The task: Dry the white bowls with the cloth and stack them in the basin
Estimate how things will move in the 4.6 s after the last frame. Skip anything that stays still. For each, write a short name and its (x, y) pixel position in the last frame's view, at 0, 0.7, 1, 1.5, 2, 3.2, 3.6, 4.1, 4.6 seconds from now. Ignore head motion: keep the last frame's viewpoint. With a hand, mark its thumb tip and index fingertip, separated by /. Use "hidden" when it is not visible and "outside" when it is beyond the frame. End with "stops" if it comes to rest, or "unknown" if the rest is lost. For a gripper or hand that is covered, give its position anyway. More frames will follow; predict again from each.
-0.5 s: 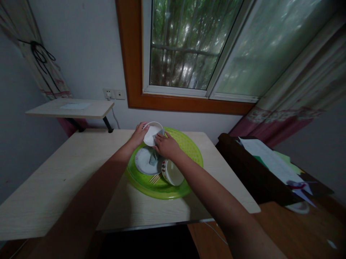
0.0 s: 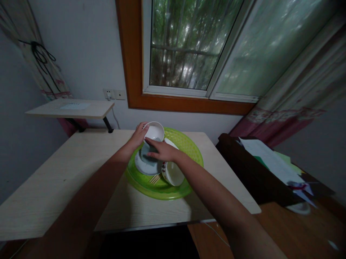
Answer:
gray-blue cloth: (149, 152) (158, 142) (159, 135) (154, 144) (151, 145) (154, 142) (153, 141) (154, 143) (156, 142)
right hand: (148, 155)/(146, 138) (159, 144)/(156, 143) (159, 143)/(157, 143) (155, 149)/(151, 142) (155, 150)/(148, 140) (150, 148)/(152, 140) (150, 151)/(150, 141) (154, 145)/(151, 143) (157, 144)/(156, 144)

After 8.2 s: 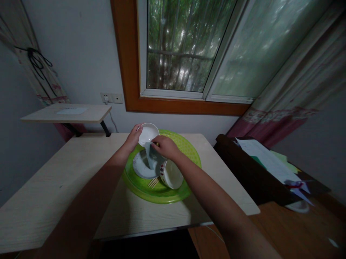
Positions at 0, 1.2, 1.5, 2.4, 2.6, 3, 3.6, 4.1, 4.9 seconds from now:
gray-blue cloth: (151, 155) (151, 142) (150, 137) (150, 138) (153, 135) (148, 142) (149, 142) (169, 139) (154, 153)
left hand: (142, 126)/(144, 125) (144, 127)/(145, 126) (145, 128)/(147, 127) (147, 130)/(149, 130) (146, 129)/(149, 129) (144, 127)/(146, 127) (141, 125)/(143, 125) (140, 125)/(143, 127) (147, 132)/(148, 128)
right hand: (153, 145)/(152, 145) (152, 142)/(149, 142) (146, 152)/(146, 143) (143, 157)/(145, 139) (149, 156)/(151, 137) (153, 156)/(146, 147) (156, 148)/(149, 145) (171, 136)/(170, 121) (156, 151)/(159, 144)

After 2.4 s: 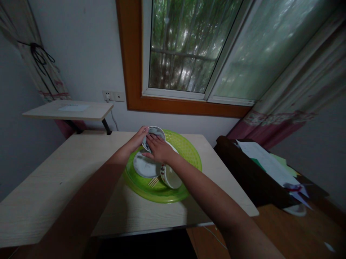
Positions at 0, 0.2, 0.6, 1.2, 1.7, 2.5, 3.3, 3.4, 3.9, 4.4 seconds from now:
white bowl with red pattern: (154, 138) (153, 138) (151, 136) (150, 133) (150, 134) (151, 138) (157, 133) (157, 133) (149, 127) (150, 130)
gray-blue cloth: (151, 137) (154, 134) (149, 141) (150, 141) (169, 139) (155, 152) (164, 152) stops
left hand: (148, 129)/(150, 129) (147, 128)/(150, 128) (145, 126)/(147, 126) (143, 123)/(144, 124) (142, 124)/(144, 126) (149, 131)/(149, 127) (156, 142)/(150, 129) (156, 142)/(150, 129) (152, 134)/(141, 126) (153, 136)/(143, 127)
right hand: (143, 155)/(146, 138) (149, 155)/(151, 136) (153, 155)/(147, 146) (157, 148)/(150, 144) (172, 136)/(172, 121) (157, 150)/(160, 144) (163, 134)/(166, 136) (163, 133)/(166, 136) (166, 135)/(167, 135) (162, 144)/(160, 143)

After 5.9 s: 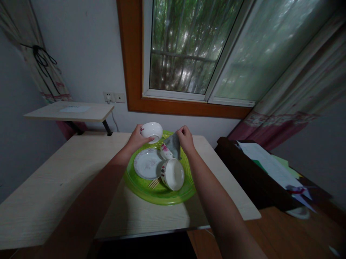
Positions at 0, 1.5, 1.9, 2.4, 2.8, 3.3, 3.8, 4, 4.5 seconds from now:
gray-blue cloth: (174, 145) (163, 142) (159, 132) (161, 132) (162, 135) (154, 131) (163, 137) (163, 136) (154, 130)
right hand: (178, 132)/(180, 133) (165, 130)/(166, 131) (156, 137)/(155, 124) (157, 136)/(160, 122) (158, 136)/(161, 122) (151, 142)/(147, 131) (161, 133)/(163, 123) (160, 135)/(161, 123) (151, 142)/(149, 128)

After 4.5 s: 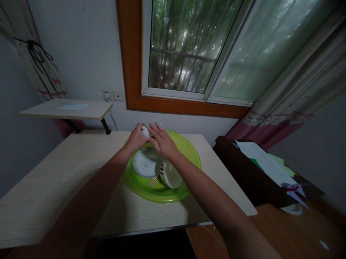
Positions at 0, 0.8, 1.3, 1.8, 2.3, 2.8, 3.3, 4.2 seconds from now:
gray-blue cloth: (153, 128) (166, 133) (162, 131) (152, 124) (162, 134) (156, 130) (158, 130) (163, 132)
right hand: (150, 140)/(148, 126) (155, 136)/(164, 121) (156, 139)/(159, 122) (150, 143)/(147, 129) (159, 134)/(162, 122) (152, 141)/(154, 124) (153, 139)/(156, 122) (155, 138)/(159, 120)

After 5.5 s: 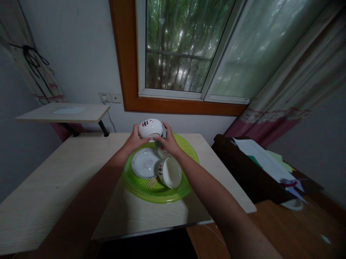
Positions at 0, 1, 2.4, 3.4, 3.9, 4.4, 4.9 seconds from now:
gray-blue cloth: (164, 133) (146, 128) (150, 127) (161, 132) (150, 126) (155, 128) (149, 127)
right hand: (154, 137)/(162, 122) (146, 145)/(141, 131) (148, 139)/(149, 123) (153, 138)/(157, 123) (150, 141)/(148, 127) (154, 133)/(154, 121) (151, 136)/(148, 126)

